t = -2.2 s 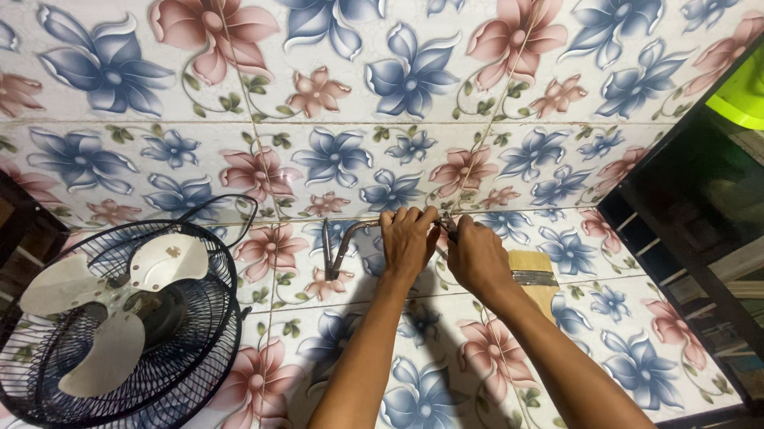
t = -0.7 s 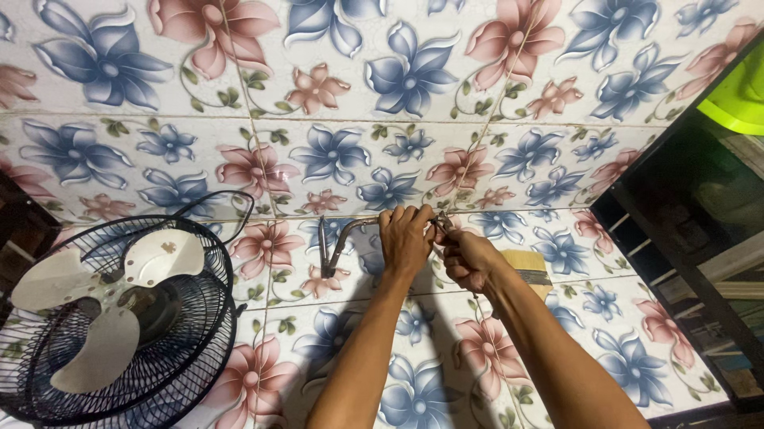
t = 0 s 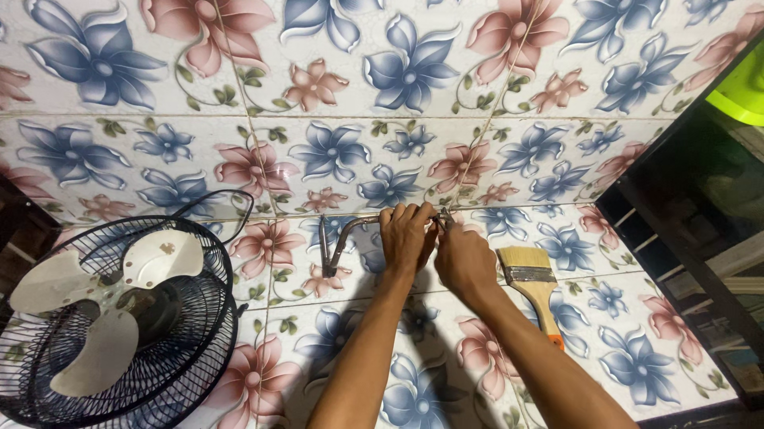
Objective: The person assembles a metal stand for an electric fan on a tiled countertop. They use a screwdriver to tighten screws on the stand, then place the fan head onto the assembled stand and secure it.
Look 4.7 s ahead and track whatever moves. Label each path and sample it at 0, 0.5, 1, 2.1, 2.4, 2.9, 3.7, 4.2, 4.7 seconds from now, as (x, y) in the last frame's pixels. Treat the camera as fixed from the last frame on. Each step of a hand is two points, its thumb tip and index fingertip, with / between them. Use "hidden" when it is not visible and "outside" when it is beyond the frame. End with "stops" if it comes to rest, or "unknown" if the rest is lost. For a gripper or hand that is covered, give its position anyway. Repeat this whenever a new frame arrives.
black-handled screwdriver: (444, 223) (453, 236) (441, 219) (447, 222) (443, 222) (445, 228) (467, 239) (454, 235) (454, 236)
right hand: (446, 242)/(453, 241) (447, 242)/(448, 248) (444, 230)/(447, 232) (450, 242)/(452, 219) (442, 230)/(449, 237) (445, 226)/(444, 237) (470, 250)/(479, 226) (456, 248)/(462, 238) (454, 251)/(463, 240)

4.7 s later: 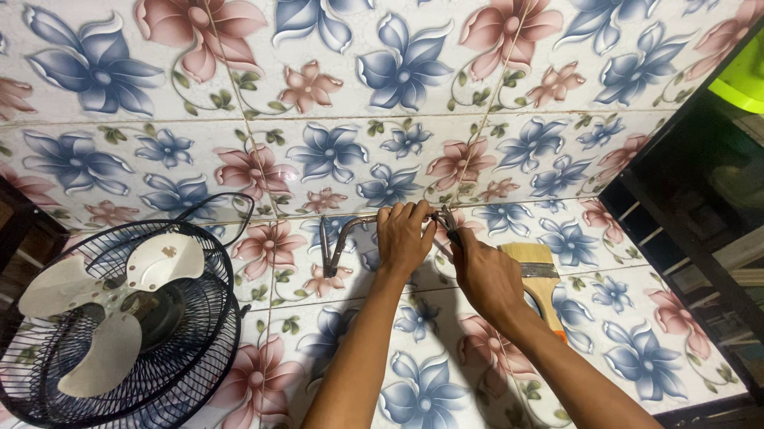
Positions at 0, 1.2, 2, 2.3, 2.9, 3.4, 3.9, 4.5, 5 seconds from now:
U-shaped metal fan stand: (376, 218) (375, 219) (376, 218) (379, 216) (395, 215) (395, 215) (395, 215) (393, 216) (390, 219)
black-handled screwdriver: (452, 234) (443, 223) (451, 252) (432, 284) (425, 286) (420, 288) (412, 288) stops
small black rubber foot: (501, 309) (501, 309) (501, 309) (501, 309) (501, 309) (492, 296) (482, 281) (363, 227) (361, 224)
left hand: (435, 224)/(429, 213) (434, 222)/(432, 212) (436, 223)/(432, 211) (439, 224)/(434, 210) (469, 249)/(471, 229) (513, 322)/(510, 311) (483, 291)/(486, 277) (367, 236)/(361, 221) (365, 232)/(359, 218)
right hand: (453, 249)/(462, 238) (440, 234)/(453, 247) (454, 252)/(443, 272) (433, 291)/(440, 290) (411, 309)/(425, 294) (417, 295)/(428, 297) (412, 302)/(424, 296) stops

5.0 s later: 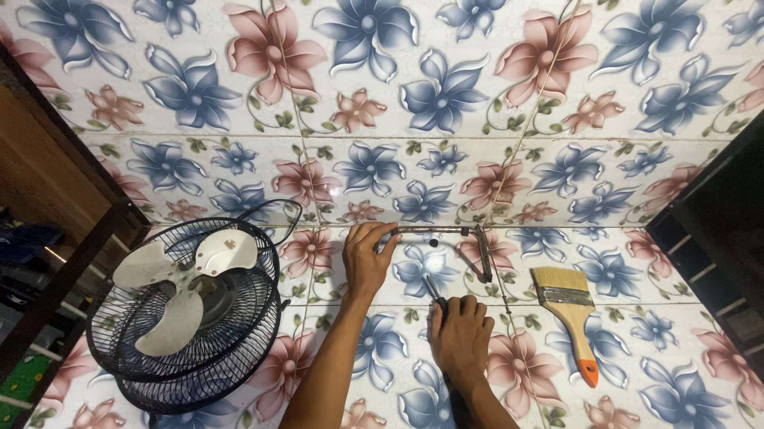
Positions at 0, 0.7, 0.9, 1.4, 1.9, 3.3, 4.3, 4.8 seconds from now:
black-handled screwdriver: (438, 300) (437, 299) (438, 299) (438, 300) (438, 300) (405, 246) hidden hidden
right hand: (435, 307)/(450, 308) (435, 306)/(450, 308) (435, 306)/(450, 309) (435, 307)/(450, 308) (434, 307)/(449, 307) (402, 253)/(415, 267) (397, 245)/(406, 242) (396, 241)/(401, 239)

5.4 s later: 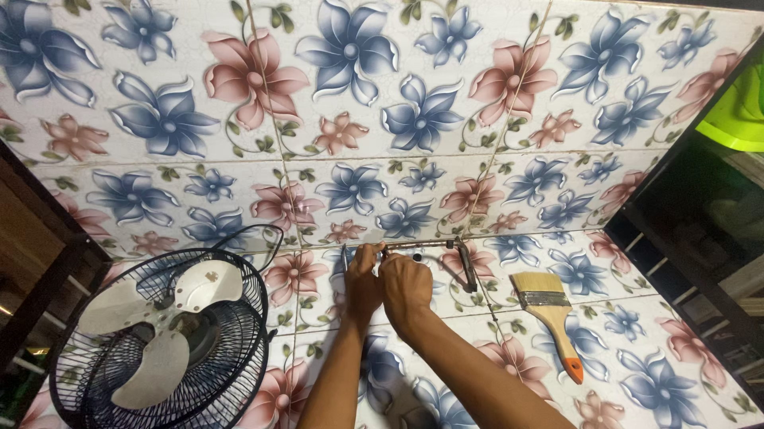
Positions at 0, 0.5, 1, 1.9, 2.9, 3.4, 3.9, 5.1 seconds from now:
black-handled screwdriver: (386, 255) (385, 254) (384, 254) (397, 264) (391, 261) (396, 264) (395, 267) (392, 270)
right hand: (392, 273)/(400, 269) (383, 258)/(396, 267) (390, 275)/(398, 269) (397, 265)/(410, 274) (390, 271)/(397, 275) (401, 277)/(412, 273) (394, 272)/(403, 287) (399, 266)/(389, 285)

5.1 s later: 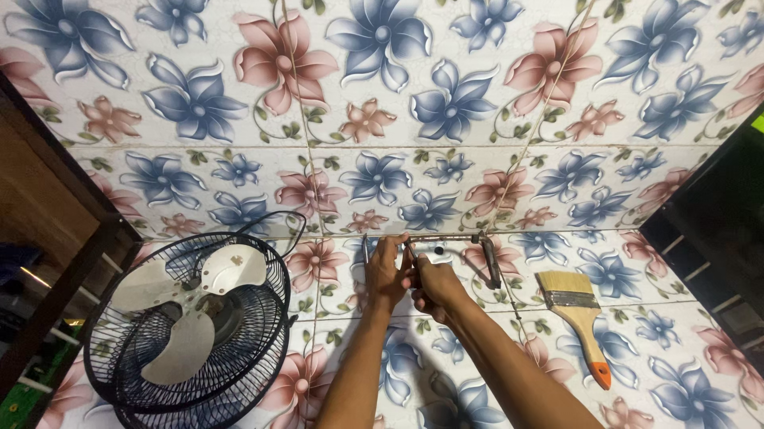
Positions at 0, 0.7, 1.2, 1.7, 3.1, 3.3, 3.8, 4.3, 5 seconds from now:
black-handled screwdriver: (414, 261) (412, 255) (413, 252) (411, 251) (416, 263) (421, 262) (425, 264) (427, 261) (470, 314)
right hand: (421, 257)/(411, 276) (414, 253)/(411, 274) (408, 248)/(416, 264) (412, 248)/(409, 259) (410, 268)/(422, 252) (420, 268)/(426, 258) (424, 266)/(435, 266) (427, 264)/(438, 268) (472, 317)/(478, 311)

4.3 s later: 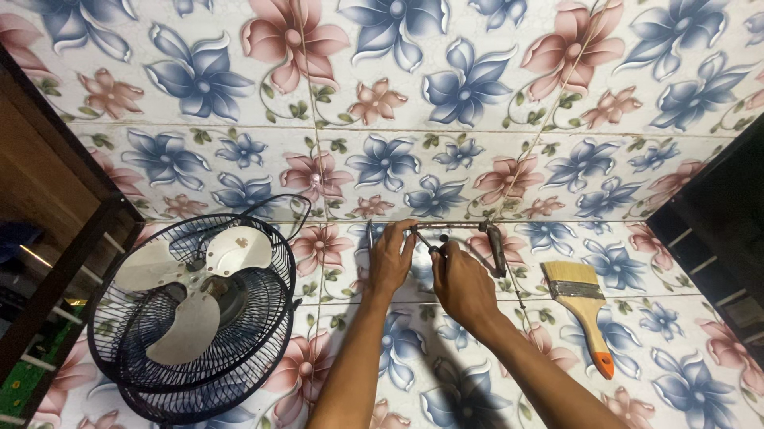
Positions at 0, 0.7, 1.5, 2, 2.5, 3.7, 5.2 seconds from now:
U-shaped metal fan stand: (436, 225) (439, 228) (437, 246) (440, 242) (447, 249) (440, 245) (436, 247)
black-handled screwdriver: (433, 250) (475, 304) (523, 329) (522, 328) (511, 333) (443, 273) (431, 266)
small black rubber foot: (413, 228) (414, 230) (408, 252) (415, 252) (424, 258) (421, 254) (418, 254)
left hand: (413, 235)/(412, 221) (420, 236)/(409, 225) (394, 262)/(396, 262) (415, 272)/(398, 272) (416, 270)/(419, 250) (421, 262)/(408, 257) (407, 262)/(406, 264)
right hand: (433, 253)/(445, 258) (477, 307)/(483, 301) (525, 339)/(532, 338) (524, 337)/(531, 333) (512, 342)/(515, 333) (447, 287)/(455, 280) (427, 260)/(445, 265)

